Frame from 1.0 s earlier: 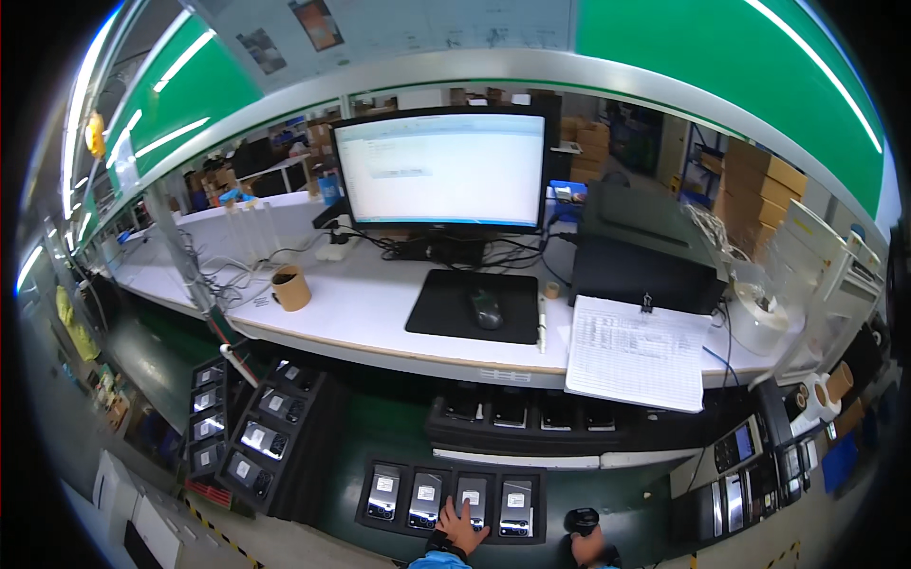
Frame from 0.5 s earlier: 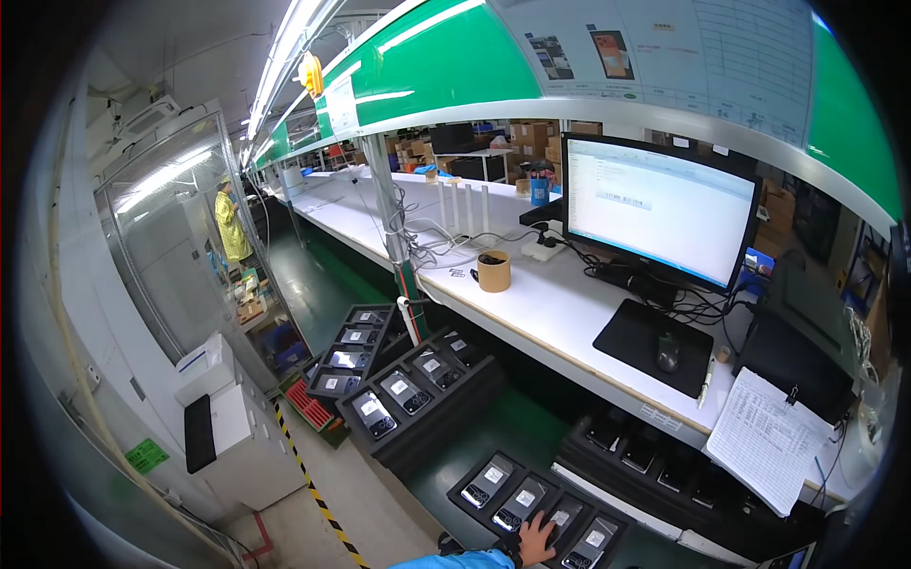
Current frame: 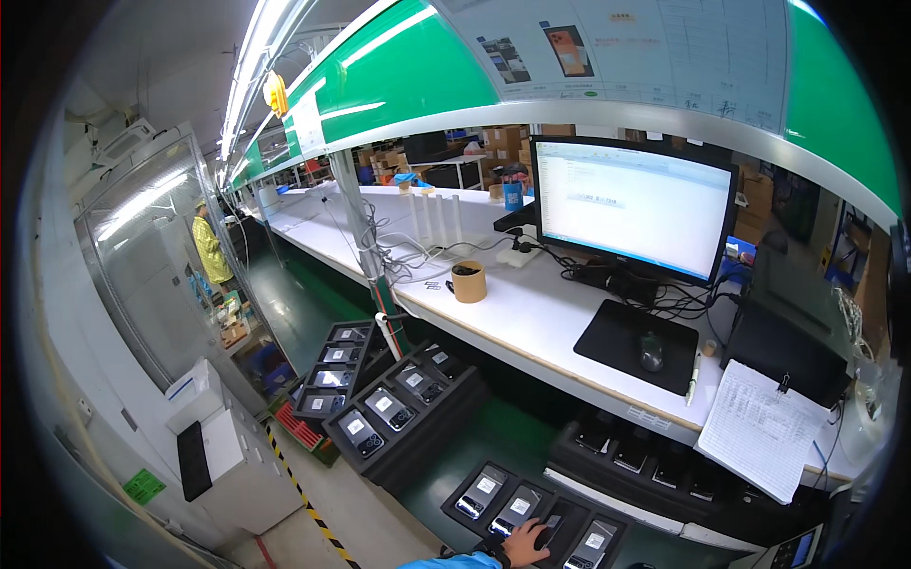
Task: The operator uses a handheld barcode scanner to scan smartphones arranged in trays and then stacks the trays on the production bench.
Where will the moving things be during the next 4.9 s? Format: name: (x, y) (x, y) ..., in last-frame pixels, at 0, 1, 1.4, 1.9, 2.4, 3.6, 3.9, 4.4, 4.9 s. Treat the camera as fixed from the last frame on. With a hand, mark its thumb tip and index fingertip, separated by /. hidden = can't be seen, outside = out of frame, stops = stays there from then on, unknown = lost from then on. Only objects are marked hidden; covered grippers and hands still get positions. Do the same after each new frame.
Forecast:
black handheld barcode scanner: hidden outside outside outside outside outside (555, 534) (545, 532) outside
left hand: (549, 552)/(547, 523) (530, 545)/(528, 521) (532, 545)/(529, 520) (532, 547)/(525, 520) (527, 542)/(524, 520) (526, 559)/(527, 531) (496, 552)/(497, 522) (500, 546)/(497, 516) (514, 543)/(501, 510)
right hand: outside outside outside outside outside outside (541, 544)/(545, 547) (531, 541)/(545, 539) outside

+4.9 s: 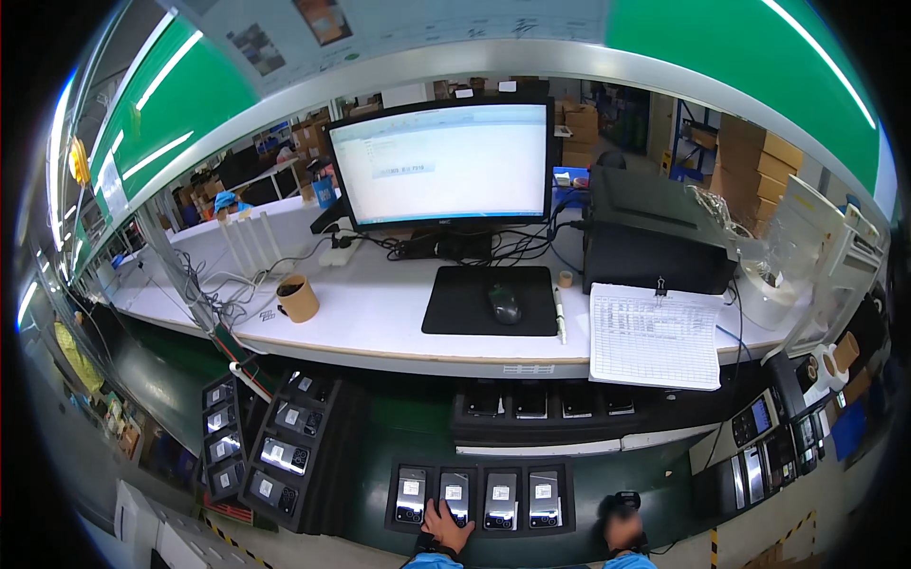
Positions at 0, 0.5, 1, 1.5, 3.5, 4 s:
black handheld barcode scanner: (623, 506) (606, 505) stops
white printed label: hidden hidden hidden hidden (662, 499) (443, 509)
left hand: (473, 525)/(441, 502) (447, 515)/(430, 504) (436, 512)/(423, 504) (434, 511)/(423, 504) (439, 511)/(427, 505) (431, 515)/(424, 511)
right hand: (615, 516)/(627, 508) (599, 518)/(611, 513) (597, 516)/(610, 511) (598, 516)/(611, 513) (649, 507)/(640, 512) (448, 518)/(449, 519)

